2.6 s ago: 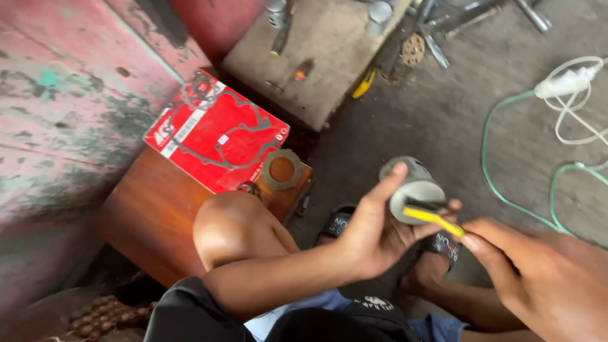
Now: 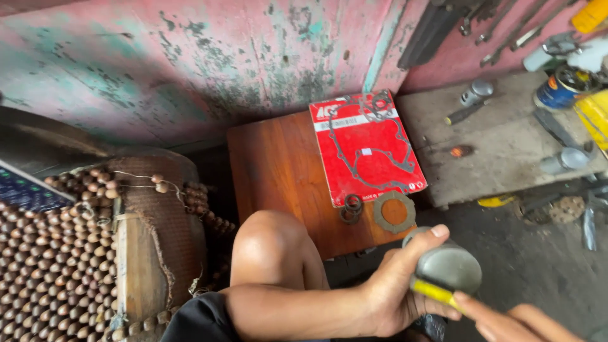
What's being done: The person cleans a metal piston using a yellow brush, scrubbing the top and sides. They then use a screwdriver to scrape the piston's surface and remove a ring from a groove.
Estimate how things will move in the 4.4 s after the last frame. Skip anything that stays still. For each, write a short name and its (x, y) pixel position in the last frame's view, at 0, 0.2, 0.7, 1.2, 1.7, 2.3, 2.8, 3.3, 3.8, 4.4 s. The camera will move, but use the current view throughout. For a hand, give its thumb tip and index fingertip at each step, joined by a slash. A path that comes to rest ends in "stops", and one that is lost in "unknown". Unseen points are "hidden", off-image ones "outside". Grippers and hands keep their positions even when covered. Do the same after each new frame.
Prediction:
yellow-handled brush: hidden (441, 296) (433, 303) (432, 304) (445, 296) (467, 276) (463, 275) (450, 283) (453, 281) (446, 290)

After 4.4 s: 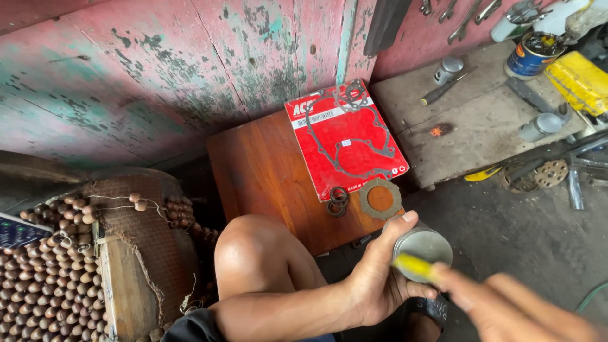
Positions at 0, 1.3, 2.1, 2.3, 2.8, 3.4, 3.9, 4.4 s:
silver metal piston: (422, 250) (425, 267) (463, 267) (498, 255) (450, 247) (417, 237) (416, 240) (420, 243)
yellow-handled brush: (428, 271) (441, 277) (512, 294) (556, 283) (485, 284) (461, 258) (439, 261) (435, 270)
left hand: (414, 215)/(430, 242) (421, 229)/(445, 260) (464, 253)/(492, 265) (506, 240)/(533, 251) (440, 242)/(474, 246) (407, 232)/(436, 232) (401, 231)/(433, 236) (407, 236)/(435, 242)
right hand: (499, 300)/(439, 268) (503, 301)/(459, 269) (570, 319)/(534, 282) outside/(586, 272) (539, 336)/(493, 278) (513, 306)/(471, 256) (498, 282)/(458, 251) (484, 287)/(452, 257)

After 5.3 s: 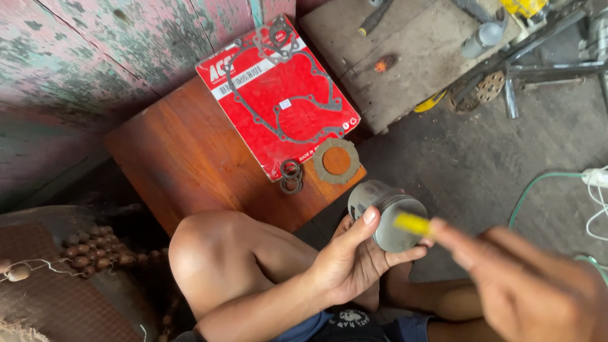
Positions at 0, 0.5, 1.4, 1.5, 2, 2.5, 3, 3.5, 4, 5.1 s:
silver metal piston: (389, 215) (389, 213) (393, 211) (394, 215) (393, 216) (392, 216) (387, 211) (384, 214) (385, 213) (381, 237)
yellow-handled brush: (427, 227) (420, 235) (414, 246) (441, 218) (433, 222) (432, 225) (407, 243) (408, 257) (412, 257) (436, 268)
left hand: (374, 211)/(411, 203) (378, 210)/(409, 204) (379, 212)/(411, 198) (379, 212)/(411, 204) (378, 212)/(411, 200) (377, 210)/(410, 202) (364, 204)/(411, 205) (354, 201)/(404, 196) (357, 200)/(401, 193) (375, 241)/(400, 213)
right hand: (483, 239)/(436, 220) (473, 241)/(431, 224) (463, 255)/(430, 232) (476, 243)/(442, 216) (470, 238)/(442, 218) (470, 241)/(438, 217) (456, 247)/(421, 232) (453, 260)/(421, 246) (451, 264)/(417, 250) (476, 270)/(446, 248)

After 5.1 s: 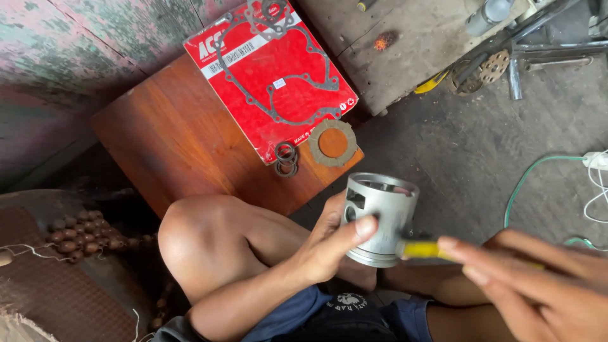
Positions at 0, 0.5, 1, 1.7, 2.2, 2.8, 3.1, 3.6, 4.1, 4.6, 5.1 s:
silver metal piston: (379, 219) (383, 216) (389, 218) (392, 220) (390, 220) (385, 214) (385, 214) (385, 213) (392, 219) stops
yellow-handled brush: (436, 250) (432, 226) (433, 221) (423, 228) (395, 258) (445, 209) (407, 235) (395, 252) (392, 253) (399, 247) (424, 223)
left hand: (373, 223)/(400, 194) (361, 182)/(418, 196) (374, 192)/(408, 193) (378, 192)/(406, 194) (371, 188)/(414, 197) (365, 191)/(417, 212) (365, 184)/(412, 183) (369, 189)/(414, 208) (370, 188)/(415, 188) (378, 193)/(411, 188) (377, 194)/(414, 187)
right hand: (478, 251)/(447, 229) (475, 262)/(435, 241) (471, 243)/(433, 224) (466, 244)/(434, 221) (452, 264)/(420, 237) (470, 239)/(442, 216) (454, 245)/(427, 225) (453, 262)/(422, 241) (449, 255)/(415, 239) (448, 263)/(416, 237) (456, 253)/(424, 233)

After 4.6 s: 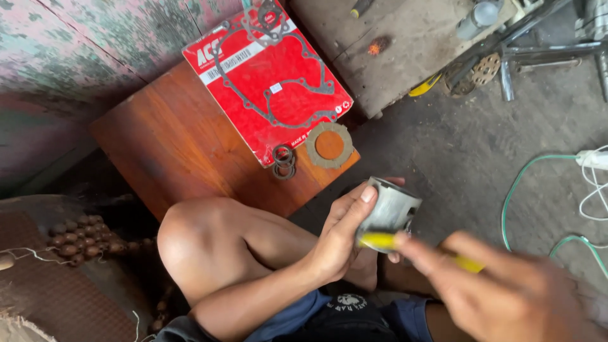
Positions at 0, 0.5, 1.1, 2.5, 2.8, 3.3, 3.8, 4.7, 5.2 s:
yellow-handled brush: (393, 242) (417, 218) (392, 250) (439, 232) (388, 253) (397, 247) (421, 212) (425, 212) (408, 234)
left hand: (372, 191)/(405, 186) (371, 191)/(407, 184) (367, 190)/(404, 183) (357, 184)/(412, 190) (365, 192)/(401, 186) (363, 186)/(409, 190) (354, 181)/(400, 185) (363, 186)/(404, 191) (375, 201)/(398, 194)
right hand: (441, 257)/(410, 232) (449, 246)/(417, 227) (448, 252)/(413, 232) (472, 255)/(456, 226) (439, 252)/(408, 237) (441, 255)/(414, 234) (446, 241)/(420, 217) (451, 241)/(424, 219) (449, 245)/(423, 223)

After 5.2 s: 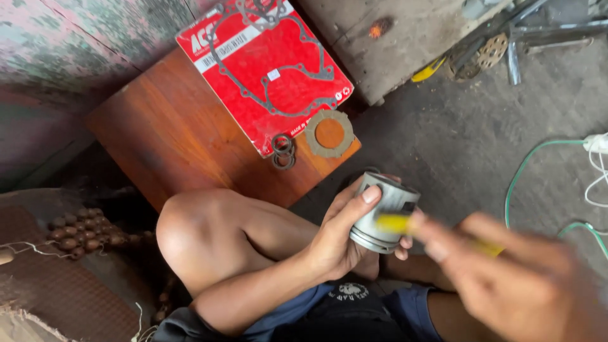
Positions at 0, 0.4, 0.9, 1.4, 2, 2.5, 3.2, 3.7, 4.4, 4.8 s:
silver metal piston: (385, 212) (380, 204) (379, 203) (379, 204) (382, 203) (376, 204) (381, 203) (383, 199) stops
yellow-handled brush: (409, 224) (409, 224) (393, 242) (397, 238) (421, 208) (403, 227) (389, 239) (405, 218) (408, 219) (400, 231)
left hand: (375, 192)/(399, 185) (363, 177)/(402, 178) (362, 182)/(400, 177) (362, 181)/(400, 177) (363, 175)/(408, 177) (361, 183)/(408, 191) (354, 172)/(406, 177) (369, 186)/(405, 189) (356, 170)/(406, 189) (367, 177)/(407, 198)
right hand: (450, 236)/(424, 213) (446, 240)/(417, 219) (443, 246)/(414, 223) (445, 247)/(414, 222) (455, 229)/(426, 205) (450, 239)/(421, 216) (433, 247)/(409, 224) (444, 243)/(414, 222) (447, 238)/(415, 218) (447, 237)/(420, 214)

